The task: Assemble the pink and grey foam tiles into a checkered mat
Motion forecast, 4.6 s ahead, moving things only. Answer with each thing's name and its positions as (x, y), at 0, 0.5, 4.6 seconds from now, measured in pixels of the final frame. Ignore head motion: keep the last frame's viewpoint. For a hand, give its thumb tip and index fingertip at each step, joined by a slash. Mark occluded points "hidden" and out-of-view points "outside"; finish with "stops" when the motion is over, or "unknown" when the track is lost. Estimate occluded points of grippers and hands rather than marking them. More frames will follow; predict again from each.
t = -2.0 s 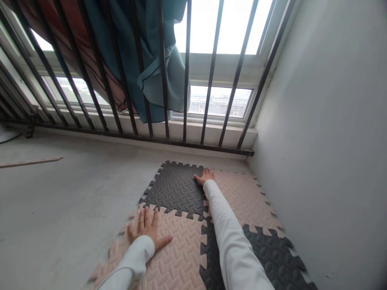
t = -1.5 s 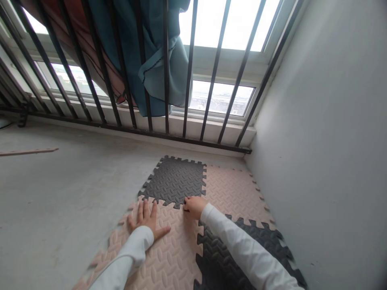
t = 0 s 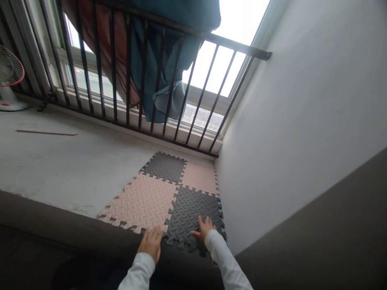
pink foam tile: (143, 203) (143, 203) (61, 183)
left hand: (156, 245)/(163, 230) (151, 254)/(159, 235) (79, 239)/(78, 223)
right hand: (191, 232)/(200, 215) (197, 238)/(205, 223) (166, 227)/(165, 224)

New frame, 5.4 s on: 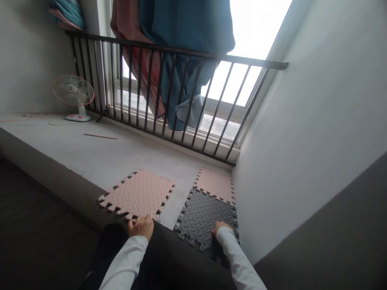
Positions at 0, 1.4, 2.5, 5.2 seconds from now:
pink foam tile: (215, 184) (215, 184) (215, 184) (129, 185)
left hand: (150, 220)/(151, 220) (150, 223)/(155, 216) (146, 219)/(150, 211) (191, 257)/(193, 238)
right hand: (214, 233)/(216, 227) (212, 233)/(216, 231) (212, 233)/(216, 231) (118, 207)/(126, 204)

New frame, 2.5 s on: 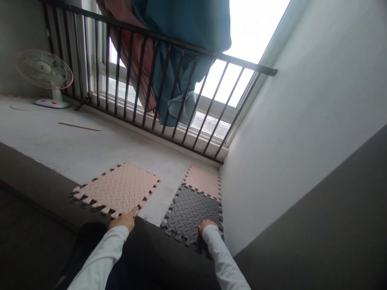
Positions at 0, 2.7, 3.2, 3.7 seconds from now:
pink foam tile: (203, 181) (113, 181) (115, 184) (111, 184)
left hand: (131, 217)/(136, 208) (177, 252)/(180, 233) unknown
right hand: (198, 228)/(202, 226) (99, 205)/(109, 201) (142, 202)/(146, 200) (155, 215)/(161, 211)

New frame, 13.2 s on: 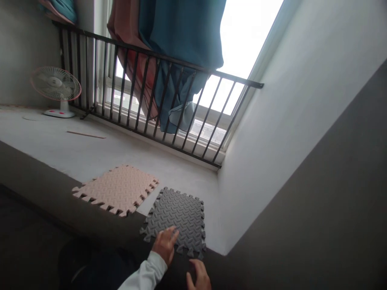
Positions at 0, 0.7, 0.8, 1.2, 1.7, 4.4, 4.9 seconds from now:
grey foam tile: (177, 219) (181, 217) (185, 218) (195, 217) (195, 217) (198, 210) (198, 210)
left hand: (170, 246)/(178, 235) (153, 234)/(153, 220) (156, 237)/(157, 220) (168, 247)/(168, 223) (166, 244)/(165, 224) unknown

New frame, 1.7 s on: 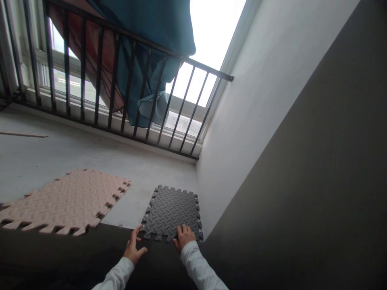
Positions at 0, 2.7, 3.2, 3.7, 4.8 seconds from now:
pink foam tile: (70, 201) (70, 201) (73, 199) (78, 198) (141, 212)
right hand: (175, 242)/(178, 227) (159, 256)/(159, 249) (183, 222)/(188, 213) unknown

